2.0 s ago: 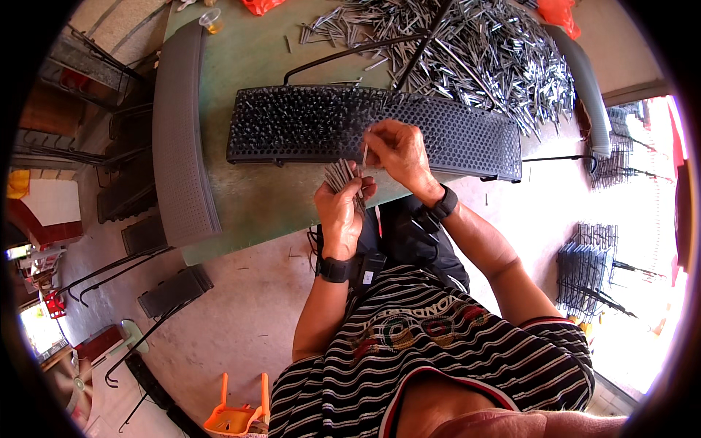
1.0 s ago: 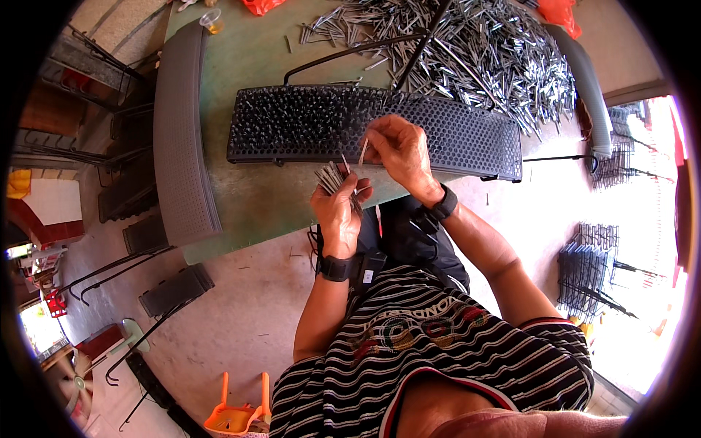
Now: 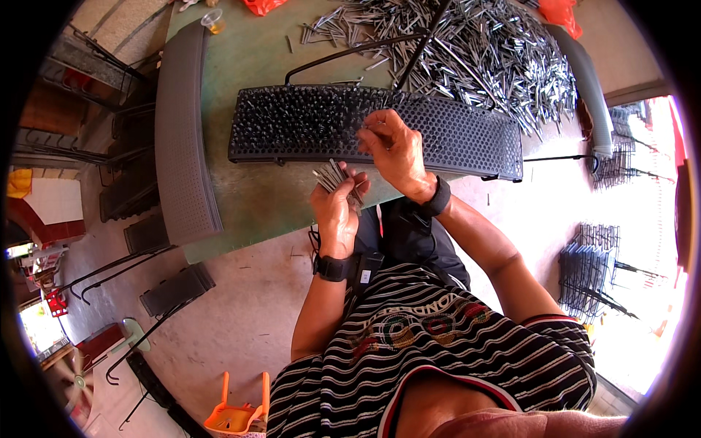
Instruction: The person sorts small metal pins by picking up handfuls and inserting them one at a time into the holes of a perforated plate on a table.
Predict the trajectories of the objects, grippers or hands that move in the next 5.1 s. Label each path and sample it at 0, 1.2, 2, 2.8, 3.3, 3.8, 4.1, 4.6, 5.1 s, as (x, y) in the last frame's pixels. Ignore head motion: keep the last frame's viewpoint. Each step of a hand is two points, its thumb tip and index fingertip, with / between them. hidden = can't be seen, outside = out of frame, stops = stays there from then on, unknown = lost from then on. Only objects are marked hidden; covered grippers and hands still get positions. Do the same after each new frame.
bunch of small metal pins: (334, 178) (328, 186) (354, 163) (368, 161) (363, 162) (366, 158) (366, 162) stops
left hand: (350, 177)/(344, 165) (343, 182)/(335, 170) (373, 164)/(361, 150) (381, 164)/(378, 157) (379, 165)/(374, 156) (382, 162)/(377, 153) (380, 164)/(376, 155) stops
right hand: (364, 133)/(368, 126) (354, 150)/(350, 143) (386, 155)/(359, 158) (419, 99)/(419, 95) (401, 100)/(402, 97) (388, 141)/(389, 141) (413, 97)/(418, 94) (396, 105)/(401, 105) (414, 99)/(415, 94)

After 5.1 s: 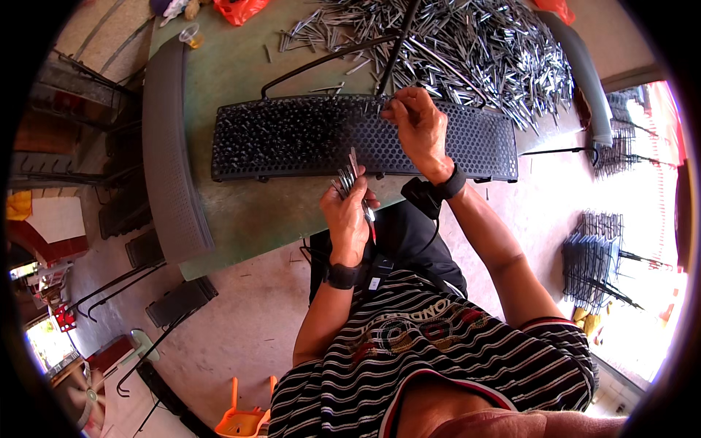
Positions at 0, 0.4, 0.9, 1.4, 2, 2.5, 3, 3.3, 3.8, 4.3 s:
bunch of small metal pins: (348, 177) (347, 178) (356, 182) (342, 186) (345, 186) (338, 185) (341, 187) (336, 186) (331, 189) (336, 185)
left hand: (363, 177)/(361, 170) (365, 178)/(361, 171) (374, 183)/(368, 175) (357, 187)/(355, 176) (361, 187)/(357, 175) (352, 189)/(350, 179) (355, 189)/(354, 179) (349, 190)/(347, 181) (345, 189)/(343, 181) (348, 185)/(348, 178)
right hand: (396, 103)/(396, 99) (383, 115)/(385, 109) (366, 146)/(366, 150) (378, 113)/(378, 108) (373, 129)/(374, 129) (363, 123)/(366, 120) (376, 122)/(375, 118) (367, 123)/(369, 116) (361, 129)/(363, 125) (371, 127)/(372, 121)

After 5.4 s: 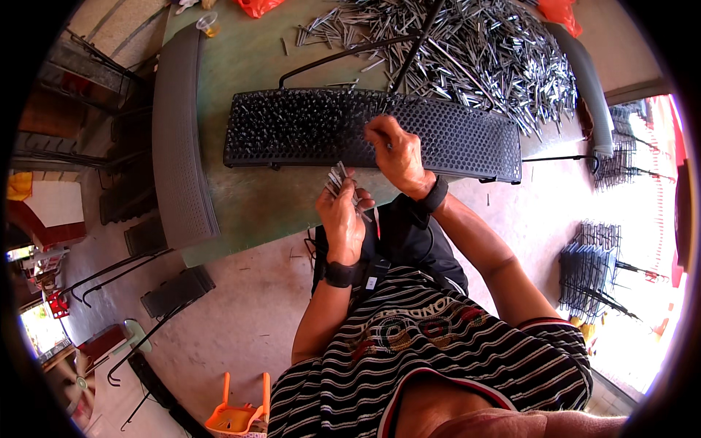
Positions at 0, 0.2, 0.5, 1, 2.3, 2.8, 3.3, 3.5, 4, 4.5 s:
bunch of small metal pins: (340, 180) (338, 181) (342, 181) (341, 182) (340, 181) (339, 184) (356, 172) stops
single metal pin: hidden hidden hidden hidden hidden (351, 170) (378, 164) (392, 118) hidden hidden
left hand: (349, 178)/(352, 173) (351, 177)/(350, 174) (353, 175)/(354, 174) (351, 177)/(357, 173) (352, 179)/(358, 174) (351, 182)/(354, 175) (369, 172)/(369, 162) (366, 170)/(366, 160) (367, 172)/(364, 168) (362, 174)/(362, 170)
right hand: (372, 132)/(373, 127) (369, 133)/(370, 127) (361, 150)/(366, 147) (367, 133)/(370, 125) (373, 147)/(378, 144) (355, 142)/(357, 138) (381, 142)/(382, 144) (401, 109)/(407, 103) (386, 108)/(389, 105) (378, 132)/(377, 128)

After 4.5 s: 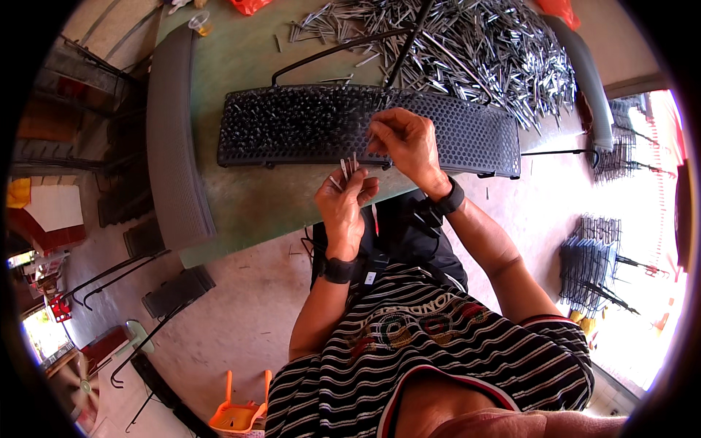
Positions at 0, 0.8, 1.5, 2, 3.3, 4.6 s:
bunch of small metal pins: (347, 171) (344, 176) (377, 145) (375, 143) (370, 143) (384, 143)
left hand: (358, 171)/(357, 167) (353, 176)/(352, 169) (387, 148)/(386, 139) (383, 146)/(385, 141) (376, 148)/(383, 142) (391, 149)/(398, 145)
right hand: (373, 128)/(372, 124) (354, 156)/(348, 147) (424, 100)/(427, 96) (408, 96)/(409, 93) (404, 94)/(405, 90) (406, 115)/(406, 104)

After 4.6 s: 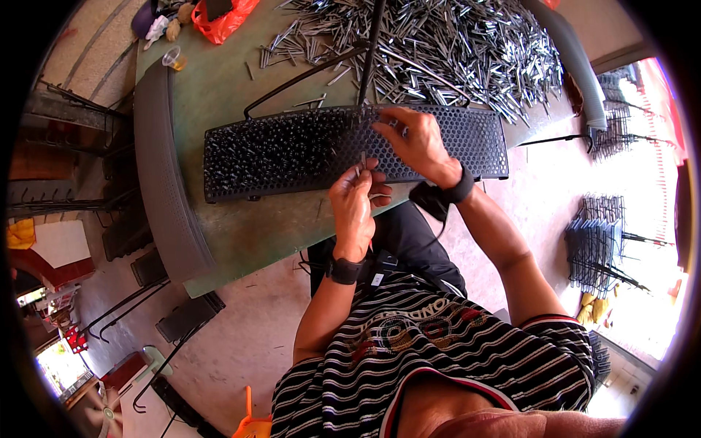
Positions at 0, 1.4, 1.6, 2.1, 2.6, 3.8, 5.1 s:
single metal pin: hidden (397, 126) (403, 107) hidden hidden hidden hidden
left hand: (369, 169)/(376, 164) (387, 168)/(392, 160) (388, 172)/(392, 164) (380, 171)/(384, 164) (150, 146)/(154, 117) (349, 14)/(335, 11) (345, 15)/(337, 16)
right hand: (380, 133)/(379, 121) (408, 112)/(407, 111) (416, 96)/(417, 93) (400, 108)/(400, 106) (608, 115)/(602, 100) (478, 142)/(490, 115) (478, 141)/(487, 117)

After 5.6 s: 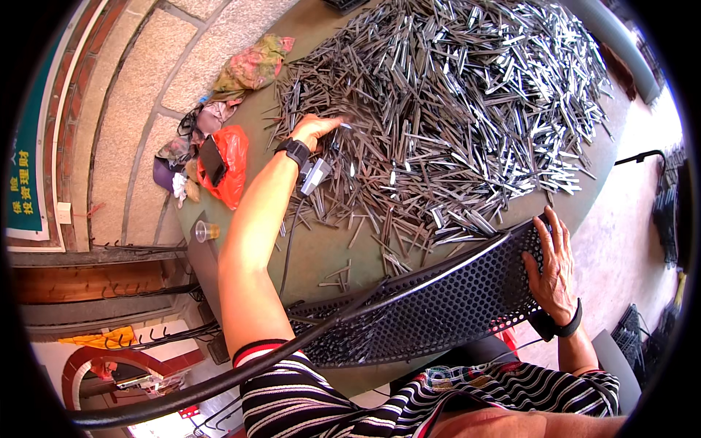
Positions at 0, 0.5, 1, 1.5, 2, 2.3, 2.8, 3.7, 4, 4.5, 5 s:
handful of small metal pins: (333, 135) (332, 136) (336, 137) (337, 144) (337, 142) (335, 143) (317, 174) (345, 152) (340, 135) (334, 148) (344, 157)
left hand: (347, 117)/(342, 127) (347, 117)/(343, 122) (344, 118)/(344, 122) (343, 130)/(344, 131) (348, 122)/(347, 126) (348, 126)/(349, 127) (329, 161)/(325, 160) (361, 157)/(365, 155) (366, 166)/(367, 154) (363, 172)/(364, 163) (363, 174)/(367, 177)

